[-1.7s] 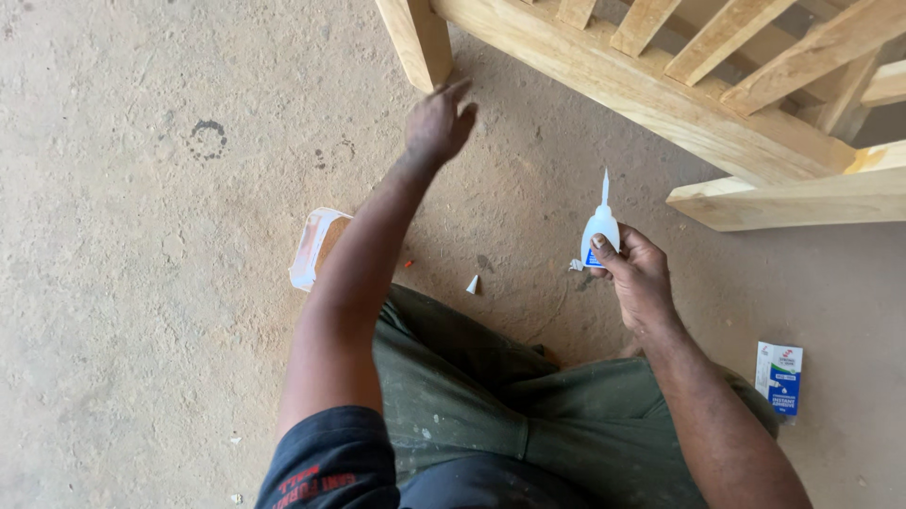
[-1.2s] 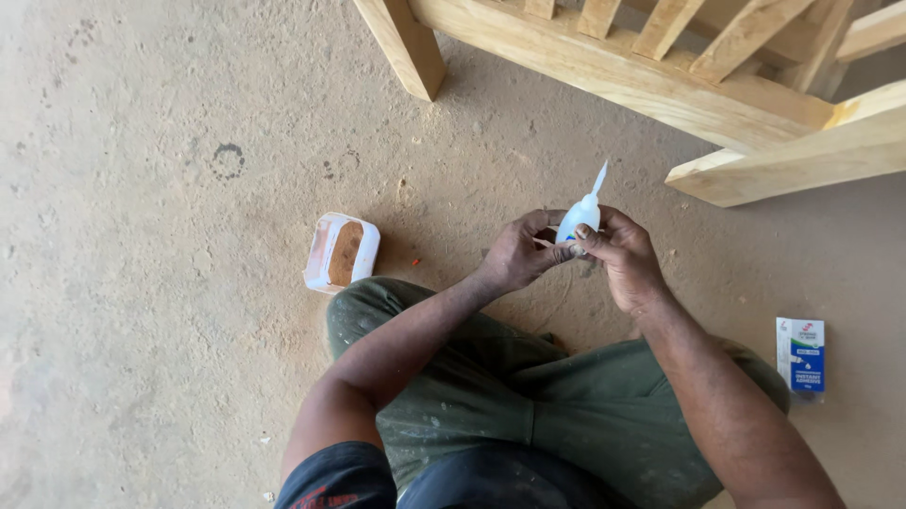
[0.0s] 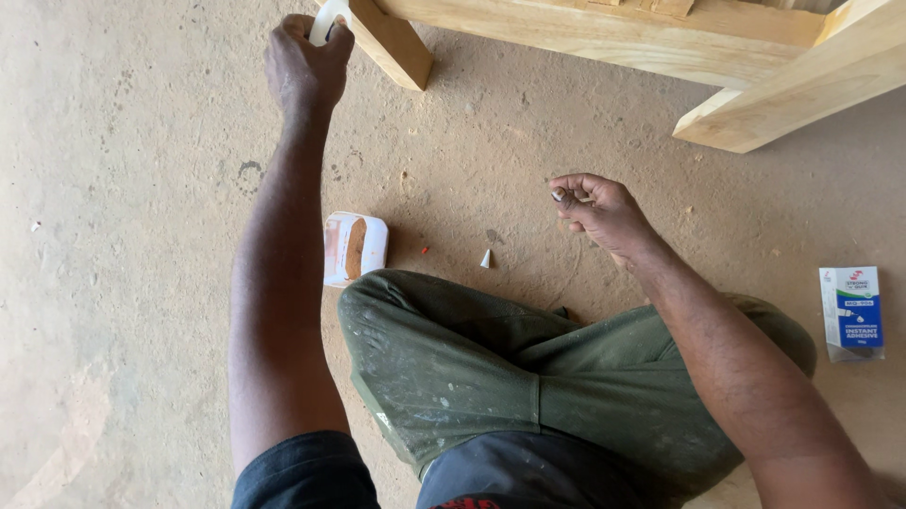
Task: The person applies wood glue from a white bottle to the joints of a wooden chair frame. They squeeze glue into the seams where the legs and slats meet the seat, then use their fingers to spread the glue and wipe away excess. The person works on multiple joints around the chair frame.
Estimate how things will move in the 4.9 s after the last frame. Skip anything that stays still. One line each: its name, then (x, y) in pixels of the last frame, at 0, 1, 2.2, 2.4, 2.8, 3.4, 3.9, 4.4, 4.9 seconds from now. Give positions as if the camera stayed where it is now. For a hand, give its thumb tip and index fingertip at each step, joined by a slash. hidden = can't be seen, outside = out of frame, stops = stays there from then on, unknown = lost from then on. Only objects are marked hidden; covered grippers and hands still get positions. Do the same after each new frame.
white glue bottle with blue label: (328, 18) (325, 18) (327, 12) (325, 15) (332, 33) (468, 172) (538, 213) (617, 148) (725, 76)
left hand: (338, 31)/(321, 32) (335, 28)/(317, 27) (340, 19)/(317, 9) (339, 19)/(325, 14) (344, 44)/(327, 46) (470, 183)/(467, 185) (531, 237)/(533, 213) (518, 220)/(517, 194) (503, 206)/(501, 197)
right hand: (556, 198)/(551, 189) (557, 197)/(552, 189) (560, 195)/(558, 189) (560, 194)/(557, 188) (557, 196)/(556, 185) (680, 126)/(723, 84) (540, 232)/(552, 187) (618, 149)/(614, 136) (755, 72)/(725, 70)

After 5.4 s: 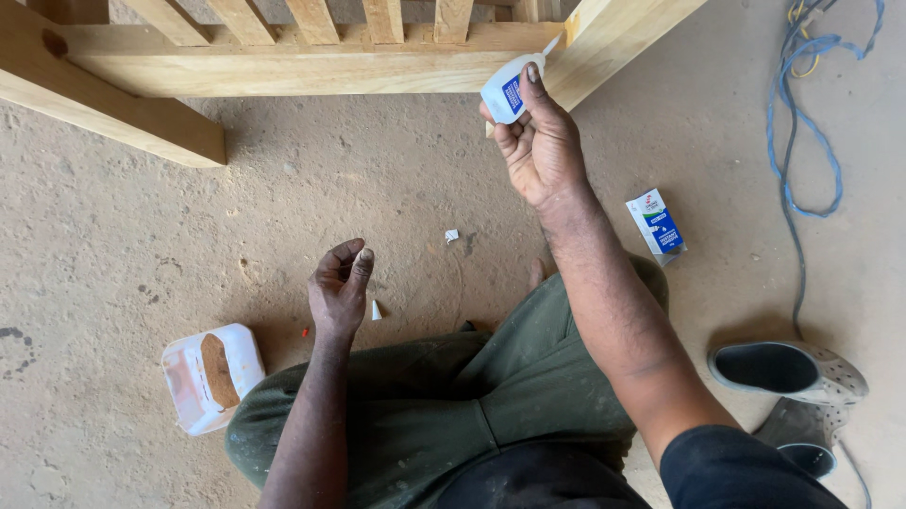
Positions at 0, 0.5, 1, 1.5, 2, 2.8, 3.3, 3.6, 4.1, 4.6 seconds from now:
white glue bottle with blue label: (511, 88) (514, 90) (508, 90) (501, 92) (505, 93) (505, 95) (511, 95) (503, 99) (463, 122) (460, 163)
left hand: (368, 253)/(361, 246) (365, 255)/(361, 248) (361, 255)/(357, 248) (359, 253)/(353, 246) (359, 254)/(351, 248) (361, 255)/(355, 249) (362, 255)/(356, 249) (360, 253)/(356, 247) (182, 363)/(178, 364) (234, 357)/(234, 353)
right hand: (538, 74)/(509, 82) (543, 77)/(511, 83) (532, 78)/(505, 85) (522, 79)/(498, 88) (525, 79)/(498, 89) (528, 82)/(501, 92) (537, 80)/(508, 88) (527, 86)/(498, 93) (467, 120)/(456, 115) (459, 168)/(452, 160)

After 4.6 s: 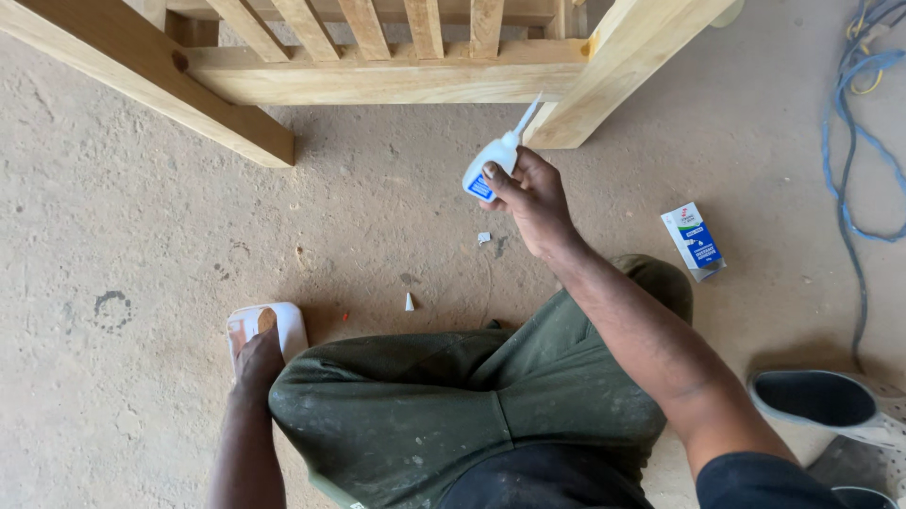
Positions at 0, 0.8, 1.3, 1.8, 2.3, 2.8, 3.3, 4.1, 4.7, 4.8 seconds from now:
white glue bottle with blue label: (491, 165) (615, 126) (665, 115) (660, 117) (658, 117) (657, 117) (654, 118) (648, 117) (636, 118) (628, 120)
left hand: (285, 339)/(285, 336) (459, 166)/(456, 167) (579, 52)/(576, 48) (587, 110)/(561, 35) (601, 109)/(577, 28) (598, 113)/(587, 78) (599, 116)/(586, 96) (589, 154)/(574, 134) (578, 159)/(561, 141) (564, 180)/(548, 165)
right hand: (489, 169)/(484, 163) (606, 124)/(612, 113) (672, 105)/(666, 103) (669, 107)/(660, 104) (667, 107)/(659, 103) (665, 107)/(659, 103) (662, 108)/(658, 103) (650, 109)/(644, 109) (637, 112)/(632, 111) (629, 114)/(623, 112)

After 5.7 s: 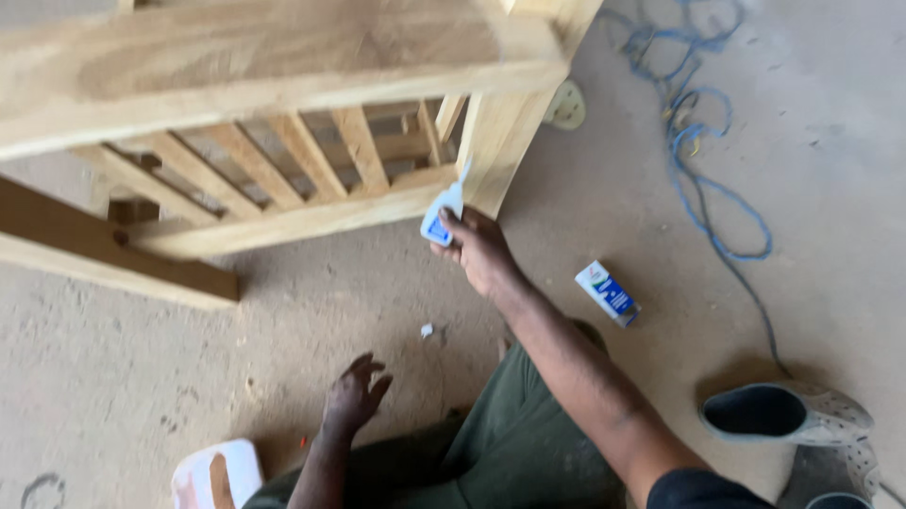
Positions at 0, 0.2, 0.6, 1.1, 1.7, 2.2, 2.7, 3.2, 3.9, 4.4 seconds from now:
white glue bottle with blue label: (443, 213) (419, 198) (415, 209) (430, 206) (434, 206) (434, 209) (434, 211) (433, 213) (435, 209) (440, 206)
right hand: (444, 213)/(437, 211) (423, 194)/(415, 197) (422, 199)/(411, 206) (442, 195)/(428, 205) (447, 194)/(433, 204) (447, 196)/(433, 205) (447, 197)/(433, 206) (446, 199)/(432, 207) (448, 196)/(435, 205) (451, 192)/(441, 201)

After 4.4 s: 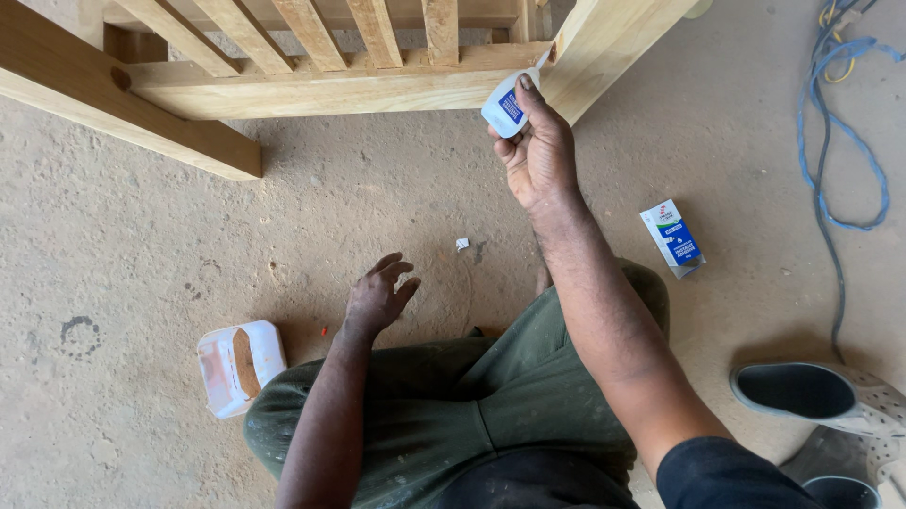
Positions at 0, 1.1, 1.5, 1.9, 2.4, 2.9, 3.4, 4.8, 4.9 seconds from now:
white glue bottle with blue label: (511, 102) (428, 169) (388, 239) (383, 233) (389, 237) (411, 223) (488, 130) (446, 144) (437, 139)
left hand: (417, 282)/(409, 267) (420, 260)/(401, 232) (408, 251)/(391, 223) (406, 241)/(388, 226) (411, 245)/(391, 231) (427, 235)/(417, 223) (487, 125)/(497, 141) (438, 137)/(454, 153) (430, 130)/(447, 147)
right hand: (531, 85)/(511, 94) (419, 182)/(422, 169) (385, 259)/(382, 227) (444, 105)/(493, 26) (475, 146)/(481, 93) (460, 217)/(456, 182) (473, 223)/(481, 200) (466, 230)/(464, 198) (465, 230)/(461, 196)

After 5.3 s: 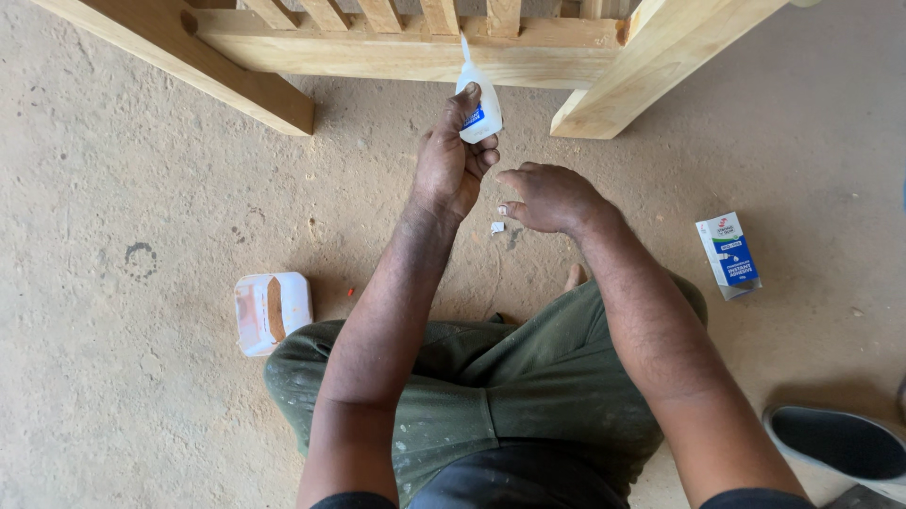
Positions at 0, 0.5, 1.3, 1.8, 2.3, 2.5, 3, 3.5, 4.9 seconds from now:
white glue bottle with blue label: (477, 102) (469, 114) (423, 104) (366, 115) (313, 93) (306, 88) (362, 130) (476, 201) (499, 171)
left hand: (468, 91)/(484, 107) (461, 105)/(476, 123) (411, 92)/(431, 108) (355, 106)/(378, 121) (299, 81)/(323, 96) (288, 74)/(314, 91) (362, 132)/(373, 144) (386, 228)/(374, 211) (299, 296)/(306, 292)
right hand: (502, 212)/(503, 177) (502, 213)/(503, 176) (505, 212)/(505, 175) (508, 210)/(508, 174) (510, 211)/(508, 174) (509, 211)/(509, 174) (492, 211)/(488, 174) (470, 216)/(461, 195) (490, 186)/(485, 163)

